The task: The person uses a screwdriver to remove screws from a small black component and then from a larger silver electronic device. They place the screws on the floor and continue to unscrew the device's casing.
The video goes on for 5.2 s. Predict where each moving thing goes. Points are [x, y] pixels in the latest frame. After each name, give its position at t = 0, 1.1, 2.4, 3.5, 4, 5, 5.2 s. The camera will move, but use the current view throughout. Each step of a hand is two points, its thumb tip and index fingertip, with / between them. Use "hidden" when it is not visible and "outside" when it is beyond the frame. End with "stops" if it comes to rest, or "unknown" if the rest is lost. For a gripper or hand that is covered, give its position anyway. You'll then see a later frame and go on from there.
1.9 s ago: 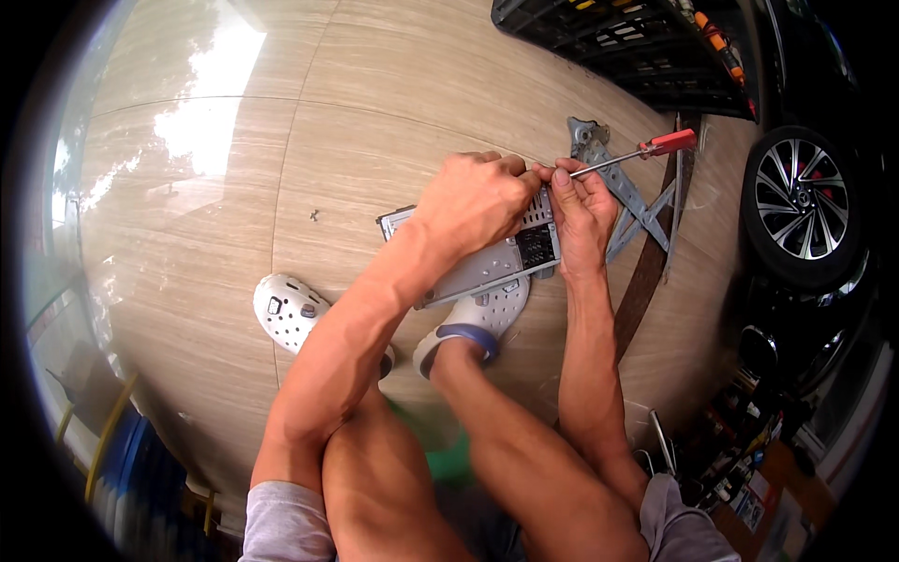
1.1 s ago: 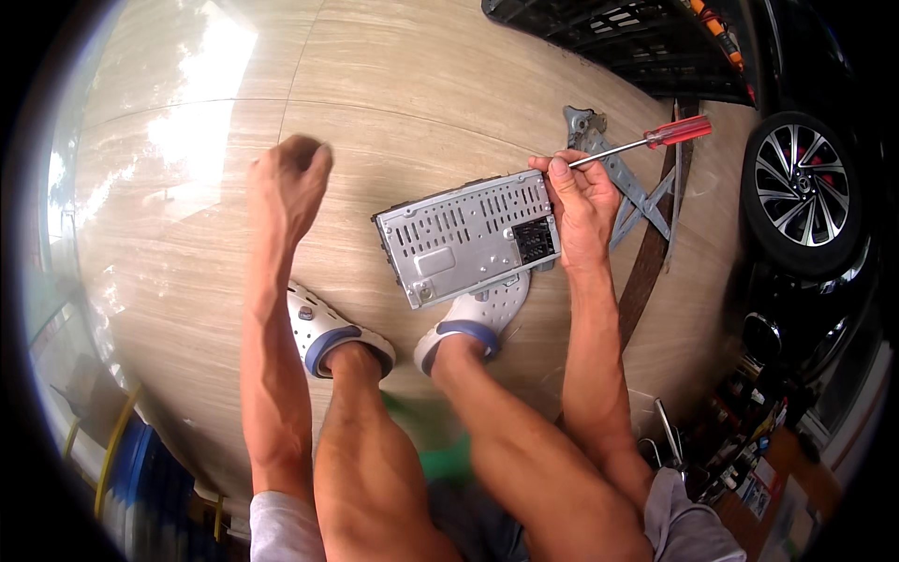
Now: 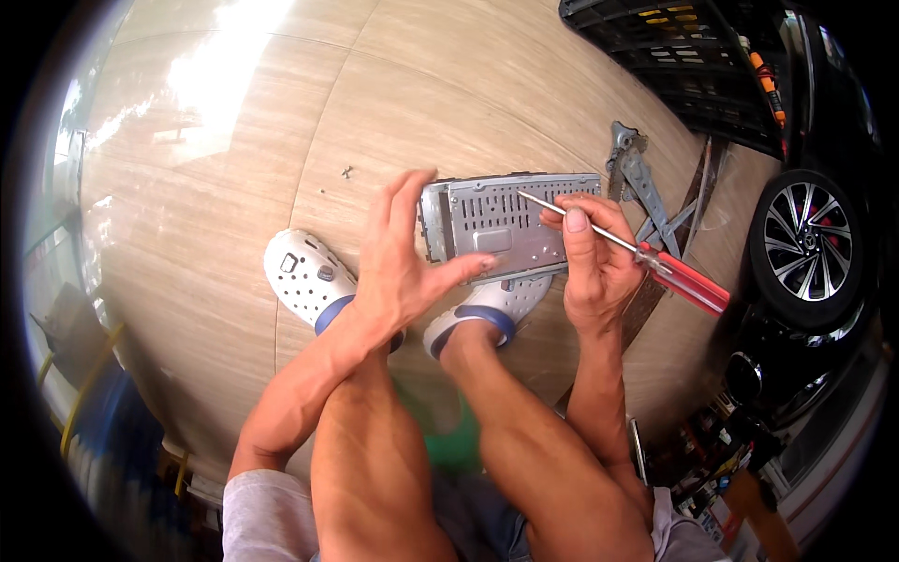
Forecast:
red-handled screwdriver: [643, 254] [546, 305] [553, 291] [651, 158] [734, 226] [577, 245] [575, 247]
left hand: [472, 250]/[425, 179] [487, 243]/[430, 179] [492, 247]/[426, 174] [496, 262]/[443, 179] [490, 261]/[452, 172] [486, 257]/[466, 185] unknown
right hand: [567, 215]/[568, 201] [509, 231]/[506, 216] [575, 334]/[570, 297] [648, 211]/[645, 196] [716, 243]/[706, 214] [490, 229]/[491, 209] [489, 230]/[491, 209]

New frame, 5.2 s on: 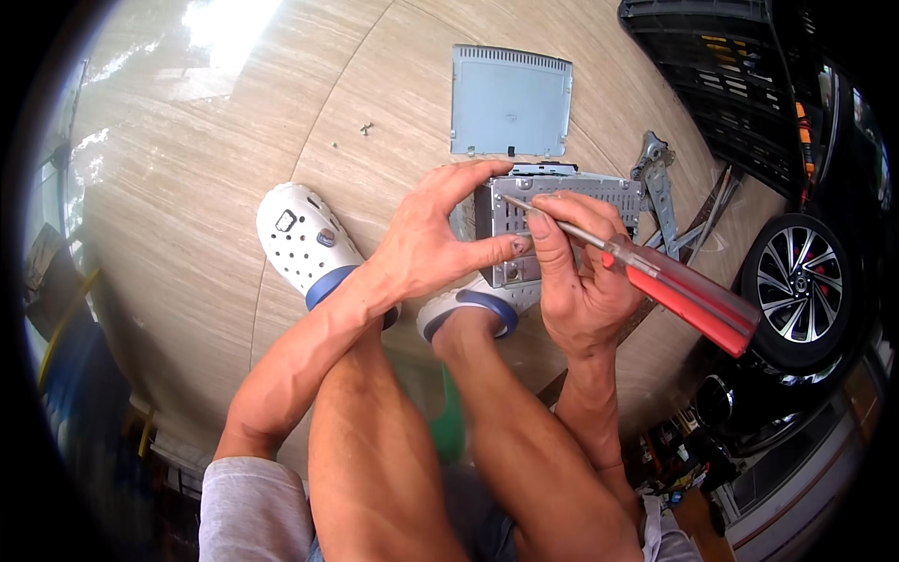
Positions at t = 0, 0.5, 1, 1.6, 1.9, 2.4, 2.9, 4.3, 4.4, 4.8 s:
red-handled screwdriver: [625, 256] [616, 254] [593, 240] [573, 241] [535, 227] [518, 237] [550, 216] [595, 249] [593, 255] [586, 266]
silver car stereo unit: [557, 225] [557, 226] [551, 226] [535, 230] [531, 231] [535, 230] [538, 230] [549, 230] stops
small silver screw: [501, 195] [501, 195] hidden hidden hidden hidden [468, 210] [506, 203] stops
right hand: [536, 221]/[543, 198] [531, 218]/[538, 197] [517, 214]/[524, 193] [795, 391]/[719, 131] [831, 294]/[707, 249] [820, 265]/[667, 277] [620, 259]/[642, 138] [645, 260]/[652, 163] [637, 281]/[664, 172] [619, 308]/[686, 176]

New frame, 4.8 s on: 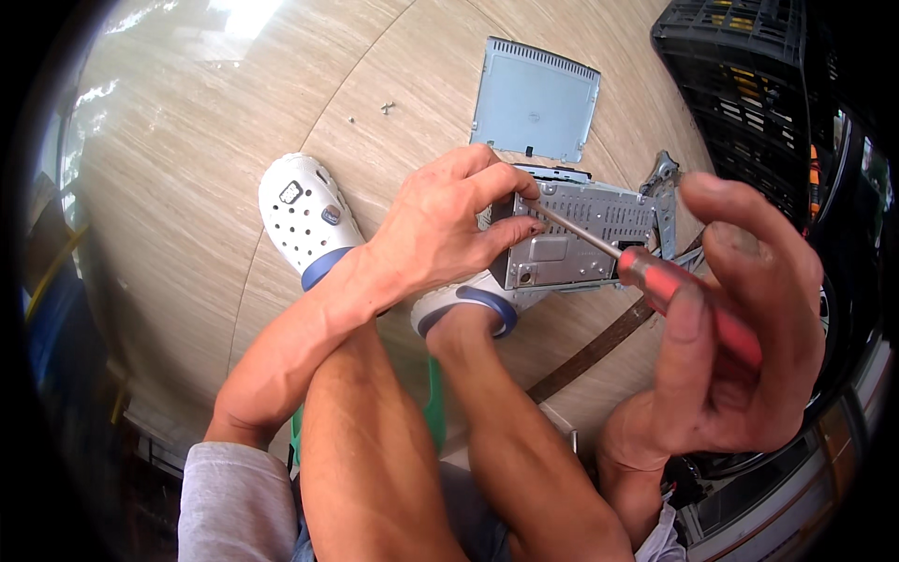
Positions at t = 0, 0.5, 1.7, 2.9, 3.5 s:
red-handled screwdriver: [641, 268] [643, 252] [631, 356] [634, 353] [636, 360]
left hand: [525, 224]/[533, 191] [523, 223]/[532, 189] [495, 192]/[506, 181] [392, 119]/[369, 119] [375, 136]/[374, 125]
right hand: [676, 312]/[734, 197] [669, 326]/[719, 209] [671, 361]/[696, 353] [668, 364]/[696, 353] [668, 367]/[695, 362]

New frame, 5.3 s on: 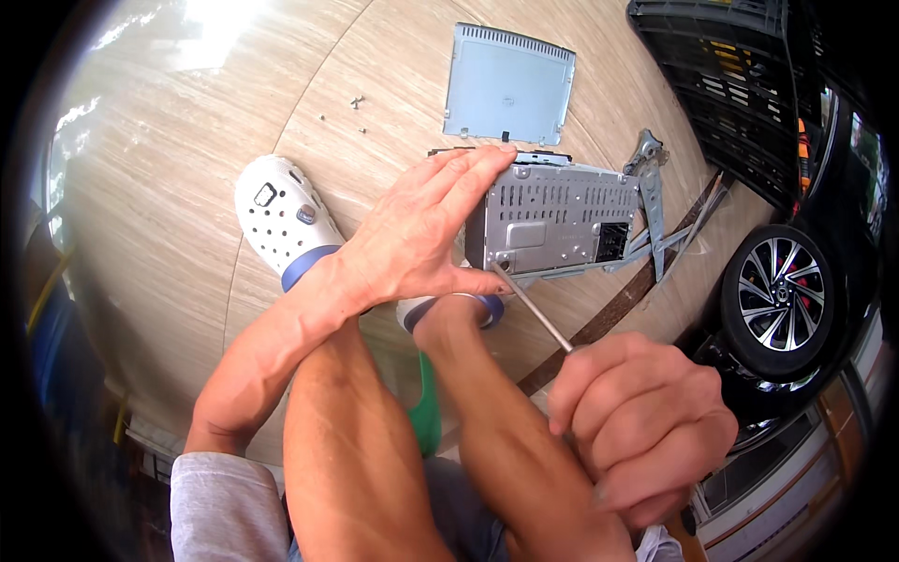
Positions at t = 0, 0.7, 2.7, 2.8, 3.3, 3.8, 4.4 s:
red-handled screwdriver: [559, 339] [566, 341] [577, 378] [573, 383] [563, 371] [593, 362] [581, 364]
left hand: [486, 277]/[512, 146] [489, 299]/[520, 196] [487, 296]/[512, 279] [487, 301]/[496, 282] [498, 298]/[514, 262] [483, 294]/[509, 268] [467, 278]/[497, 251]
right hand: [664, 515]/[630, 472] [675, 489]/[612, 433] [513, 335]/[547, 291] [505, 323]/[537, 291] [508, 317]/[528, 299] [504, 309]/[543, 281] [508, 305]/[519, 284]

